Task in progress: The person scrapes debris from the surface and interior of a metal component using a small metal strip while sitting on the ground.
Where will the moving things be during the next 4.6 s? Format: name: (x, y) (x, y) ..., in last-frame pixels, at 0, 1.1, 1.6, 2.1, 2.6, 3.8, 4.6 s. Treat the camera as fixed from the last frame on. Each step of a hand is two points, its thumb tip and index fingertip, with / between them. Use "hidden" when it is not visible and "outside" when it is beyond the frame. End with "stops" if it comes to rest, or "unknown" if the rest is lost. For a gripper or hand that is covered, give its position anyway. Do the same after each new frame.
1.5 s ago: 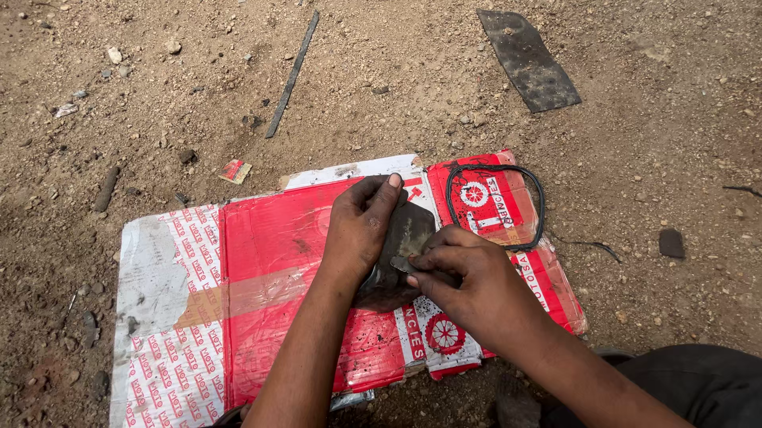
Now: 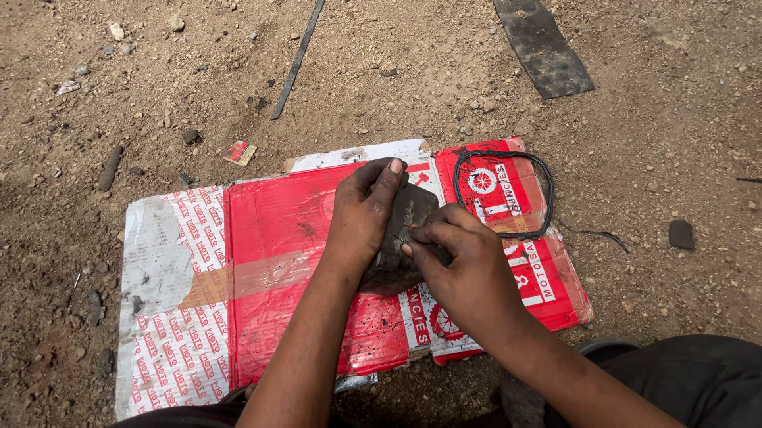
dark metal engine cover: (402, 238) (399, 243) (369, 206) (367, 211) (366, 211) (373, 207) (375, 213)
small metal scraper strip: (406, 239) (414, 218) (429, 260) (400, 297) (402, 312) stops
black rubber gasket ring: (504, 194) (504, 194) (504, 194) (504, 194) (501, 196) outside (734, 416)
left hand: (398, 164)/(404, 171) (400, 163)/(405, 174) (329, 146)/(333, 152) (324, 147)/(330, 153) (324, 143)/(325, 153) (330, 136)/(331, 147) (343, 138)/(333, 158)
right hand: (409, 250)/(416, 239) (417, 230)/(419, 213) (463, 282)/(449, 256) (401, 300)/(403, 280) (457, 264)/(470, 242) outside (484, 269)/(480, 250)

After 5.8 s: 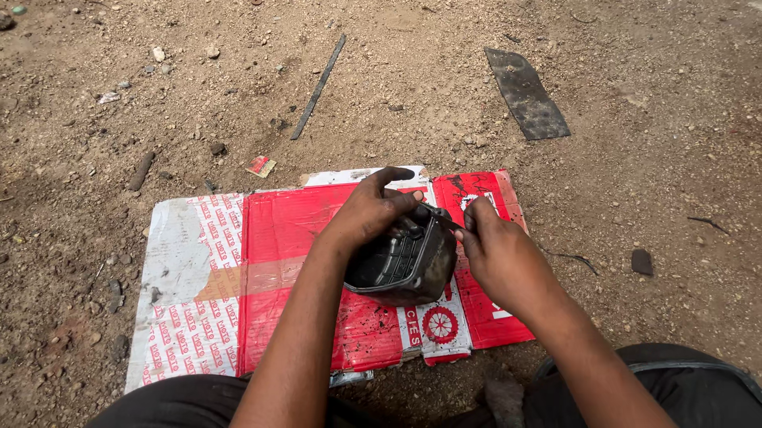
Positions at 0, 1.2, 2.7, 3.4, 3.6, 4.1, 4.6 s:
dark metal engine cover: (402, 256) (410, 239) (392, 203) (409, 224) (408, 220) (405, 222) (410, 210)
small metal scraper strip: (442, 219) (432, 224) (405, 212) (427, 195) (422, 193) (415, 201) (407, 206)
left hand: (420, 196)/(412, 179) (387, 204)/(388, 225) (388, 199)/(394, 230) (385, 200)/(389, 228) stops
right hand: (461, 237)/(477, 225) (443, 228)/(451, 226) (411, 211)/(418, 230) (435, 199)/(450, 220) (430, 198)/(444, 218) (424, 207)/(435, 226) (414, 211)/(429, 226)

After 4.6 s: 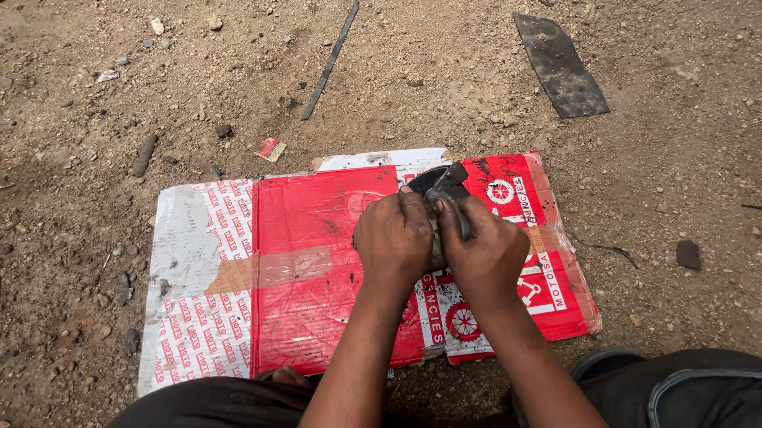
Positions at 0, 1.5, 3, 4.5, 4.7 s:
dark metal engine cover: (436, 202) (438, 238) (392, 245) (387, 241) (387, 241)
small metal scraper strip: (436, 200) (476, 180) (455, 211) (448, 202) (448, 203)
left hand: (404, 194)/(408, 223) (410, 173)/(408, 215) (400, 165)/(382, 187) (391, 160)/(373, 179) (387, 156)/(369, 180)
right hand: (442, 204)/(457, 220) (488, 190)/(484, 179) (486, 196)/(477, 222) (463, 195)/(464, 223) (459, 194)/(459, 219)

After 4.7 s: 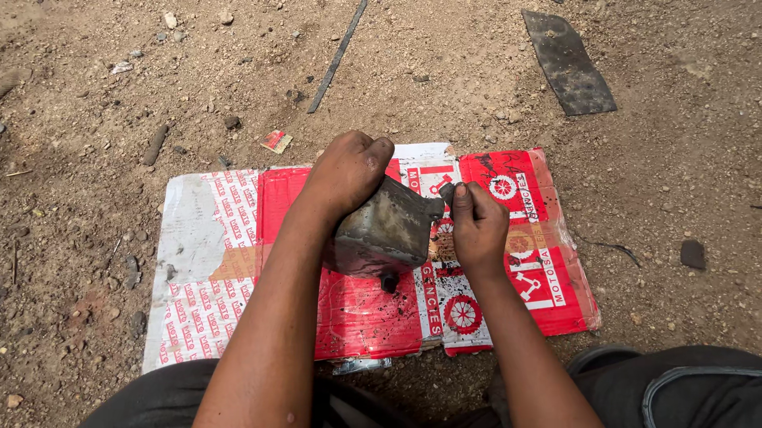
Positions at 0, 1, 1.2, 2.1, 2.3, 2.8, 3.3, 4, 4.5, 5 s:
dark metal engine cover: (383, 229) (377, 224) (384, 227) (404, 234) (412, 239) (416, 239) (417, 233) (417, 233) (421, 239) (431, 234)
small metal scraper strip: (448, 193) (446, 187) (440, 185) (512, 183) (468, 194) (463, 200) (482, 187) (491, 191) (467, 203) (459, 193)
left hand: (385, 142)/(367, 166) (365, 141)/(353, 160) (379, 140)/(363, 165) (407, 142)/(390, 171) (421, 144)/(402, 168) (421, 146)/(401, 168) (419, 139)/(401, 168) (419, 140)/(405, 167) (429, 147)/(414, 172) (425, 145)/(412, 178)
right hand: (459, 184)/(459, 209) (457, 179)/(458, 199) (449, 181)/(459, 190) (527, 165)/(528, 200) (476, 183)/(488, 202) (465, 193)/(485, 212) (487, 185)/(498, 207) (495, 181)/(493, 205) (470, 198)/(484, 212) (466, 189)/(478, 214)

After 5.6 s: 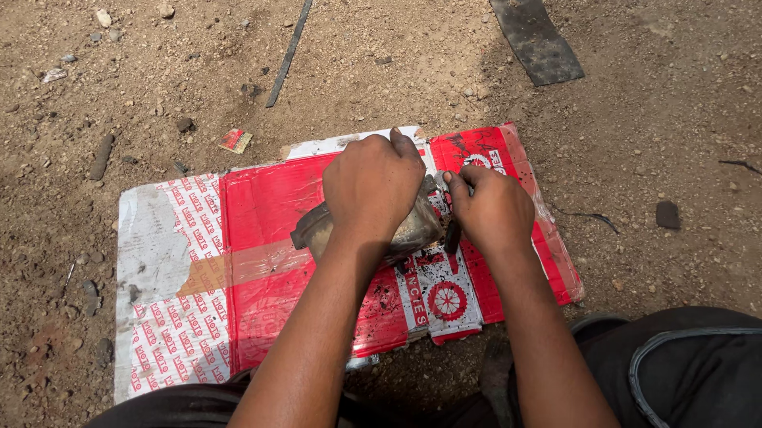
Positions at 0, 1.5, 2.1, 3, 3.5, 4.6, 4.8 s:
dark metal engine cover: (405, 228) (407, 220) (407, 223) (414, 191) (434, 184) (429, 189) (427, 188)
small metal scraper strip: (442, 181) (436, 175) (425, 180) (458, 160) (446, 206) (446, 211) (438, 204)
left hand: (400, 133)/(388, 166) (394, 130)/(380, 166) (392, 128)/(379, 163) (373, 134)/(374, 167) (413, 145)/(400, 188) (426, 183)/(419, 200) (419, 167)/(422, 199)
right hand: (448, 176)/(460, 183) (441, 168)/(451, 188) (431, 174)/(444, 198) (466, 172)/(470, 163) (451, 220)/(459, 209) (445, 224)/(455, 225) (440, 220)/(448, 215)

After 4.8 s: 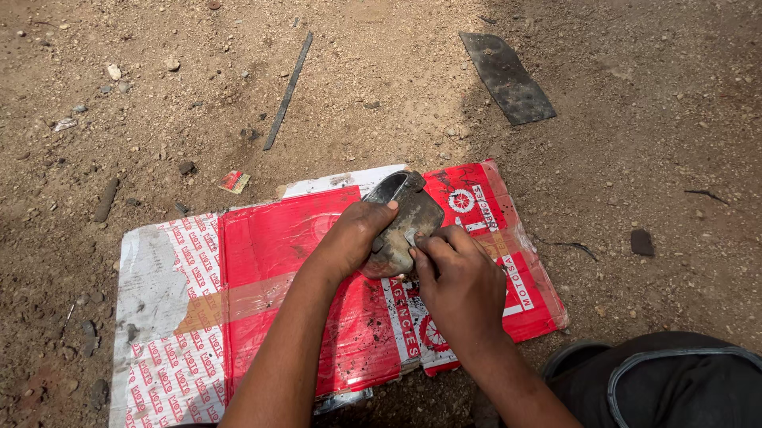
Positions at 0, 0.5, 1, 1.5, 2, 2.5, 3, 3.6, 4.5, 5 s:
dark metal engine cover: (404, 221) (395, 218) (394, 218) (396, 215) (401, 213) (405, 213) (401, 210) (405, 208) (400, 210) (402, 204)
small metal scraper strip: (413, 238) (386, 246) (385, 242) (379, 239) (380, 235) (384, 239) (382, 232) (388, 226) (386, 219) (394, 221)
left hand: (395, 202)/(400, 231) (377, 189)/(383, 228) (373, 188)/(393, 218) (374, 191)/(395, 226) (373, 199)/(382, 214) (369, 193)/(378, 210) (371, 194)/(379, 212) (371, 191)/(379, 211) (372, 199)/(374, 209) (368, 187)/(377, 210)
right hand: (415, 253)/(423, 247) (393, 256)/(396, 250) (401, 251)/(397, 252) (386, 250)/(394, 245) (387, 247)/(390, 243) (391, 248)/(397, 251) (393, 243)/(401, 245) (395, 236)/(404, 237) (398, 224)/(406, 230) (409, 230)/(417, 238)

